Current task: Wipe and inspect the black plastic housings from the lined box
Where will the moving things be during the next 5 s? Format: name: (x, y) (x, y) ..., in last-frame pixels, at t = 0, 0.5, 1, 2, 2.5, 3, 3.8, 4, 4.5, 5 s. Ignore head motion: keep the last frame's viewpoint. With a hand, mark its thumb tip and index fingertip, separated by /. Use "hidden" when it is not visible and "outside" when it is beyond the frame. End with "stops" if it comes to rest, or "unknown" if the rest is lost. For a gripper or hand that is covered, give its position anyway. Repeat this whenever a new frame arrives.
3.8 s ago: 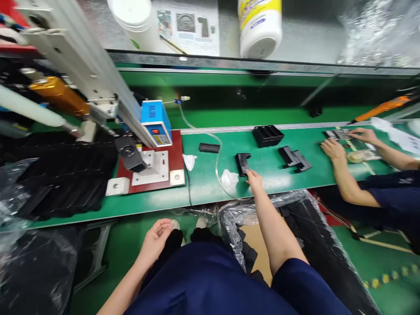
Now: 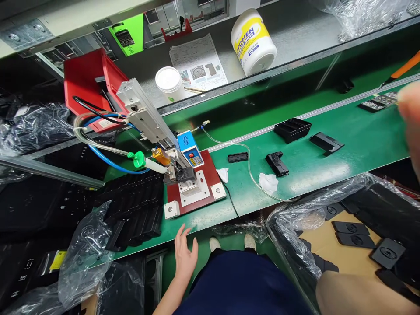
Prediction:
left hand: (193, 240)/(192, 230) (192, 239)/(191, 231) (198, 239)/(198, 232) (181, 226)/(176, 216) (175, 219)/(171, 208) (174, 217)/(172, 206) (180, 236)/(178, 227) (180, 235)/(178, 227) (180, 236)/(180, 229) (181, 236)/(182, 229)

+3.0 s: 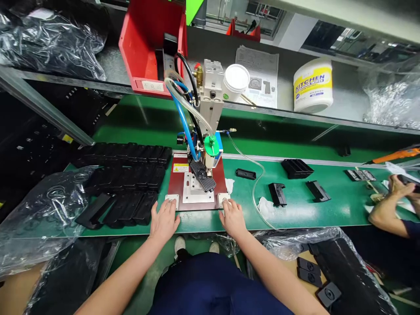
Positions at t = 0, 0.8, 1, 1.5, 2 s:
left hand: (177, 213)/(177, 200) (177, 234)/(179, 225) (176, 233)/(178, 225) (176, 235)/(179, 227) (178, 234)/(181, 228)
right hand: (222, 211)/(221, 203) (234, 240)/(232, 239) (235, 241)/(233, 241) (232, 243)/(230, 244) (232, 243)/(230, 245)

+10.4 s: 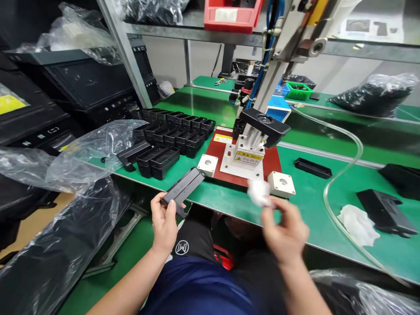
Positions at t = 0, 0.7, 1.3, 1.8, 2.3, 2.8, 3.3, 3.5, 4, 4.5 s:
black plastic Bosch housing: (183, 189) (202, 204) (206, 203) (212, 212) (233, 229) (241, 234) (244, 236) (249, 237) (270, 246) (270, 248)
crumpled white wipe: (259, 192) (209, 212) (295, 198) (300, 202) (305, 205) stops
left hand: (171, 203)/(168, 195) (188, 217)/(183, 209) (189, 215)/(188, 207) (192, 213)/(194, 206) (219, 223)/(218, 215) (226, 227)/(226, 219) (227, 231)/(226, 220) (232, 236)/(228, 224) (258, 266)/(249, 245) (259, 270)/(249, 247)
right hand: (270, 206)/(270, 198) (210, 227)/(205, 222) (319, 209)/(319, 202) (306, 217)/(306, 206) (262, 230)/(251, 213) (272, 234)/(256, 226) (277, 239)/(259, 227) (285, 234)/(263, 221) (294, 216)/(270, 214) (295, 218)/(270, 216)

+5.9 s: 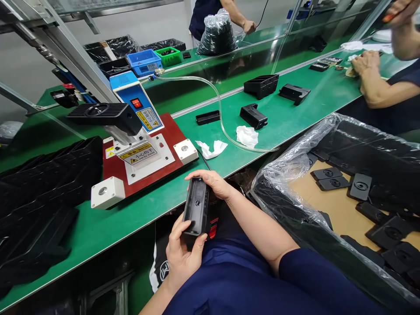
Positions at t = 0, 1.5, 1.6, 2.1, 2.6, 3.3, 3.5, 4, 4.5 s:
black plastic Bosch housing: (197, 207) (241, 198) (244, 197) (239, 198) (240, 199) (244, 200) (236, 186) (234, 170) (240, 161)
black plastic Bosch housing: (253, 116) (253, 116) (253, 116) (253, 116) (253, 116) (253, 116) (253, 116) (259, 117) (273, 125)
left hand: (200, 234)/(189, 222) (250, 230)/(259, 225) (251, 230)/(261, 226) (246, 228)/(251, 223) (232, 217)/(231, 214) (240, 216)/(246, 216) (234, 200)/(240, 203) (238, 179)/(241, 185) (241, 168)/(249, 176)
right hand: (203, 175)/(188, 181) (227, 163)/(222, 180) (226, 165)/(223, 180) (227, 162)/(221, 181) (235, 151)/(224, 176) (248, 147)/(226, 161) (265, 121)/(267, 120) (259, 124)/(266, 121) (278, 135)/(282, 127)

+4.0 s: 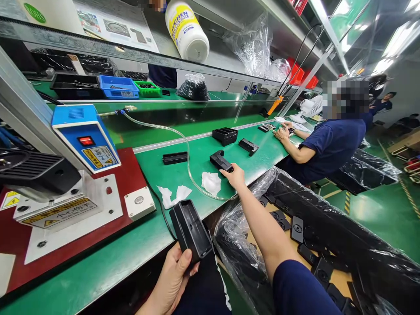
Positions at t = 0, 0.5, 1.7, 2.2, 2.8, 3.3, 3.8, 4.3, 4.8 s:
black plastic Bosch housing: (191, 230) (198, 218) (197, 221) (198, 218) (198, 221) (197, 220) (196, 219) (184, 207) (174, 215)
black plastic Bosch housing: (221, 163) (231, 174) (232, 169) (235, 182) (235, 181) (230, 184) (226, 186) (223, 188) (220, 190)
left hand: (192, 247)/(198, 249) (198, 229)/(207, 234) (199, 230)/(203, 235) (197, 226)/(206, 232) (197, 228)/(206, 233) (193, 229)/(205, 234) (197, 229)/(205, 233) (195, 225)/(191, 225) (183, 226)/(181, 224)
right hand: (221, 170)/(227, 167) (235, 183)/(238, 177) (224, 170)/(229, 172) (239, 196)/(237, 187) (236, 183)/(242, 179) (243, 186)/(242, 183) (242, 190)/(240, 186) unknown

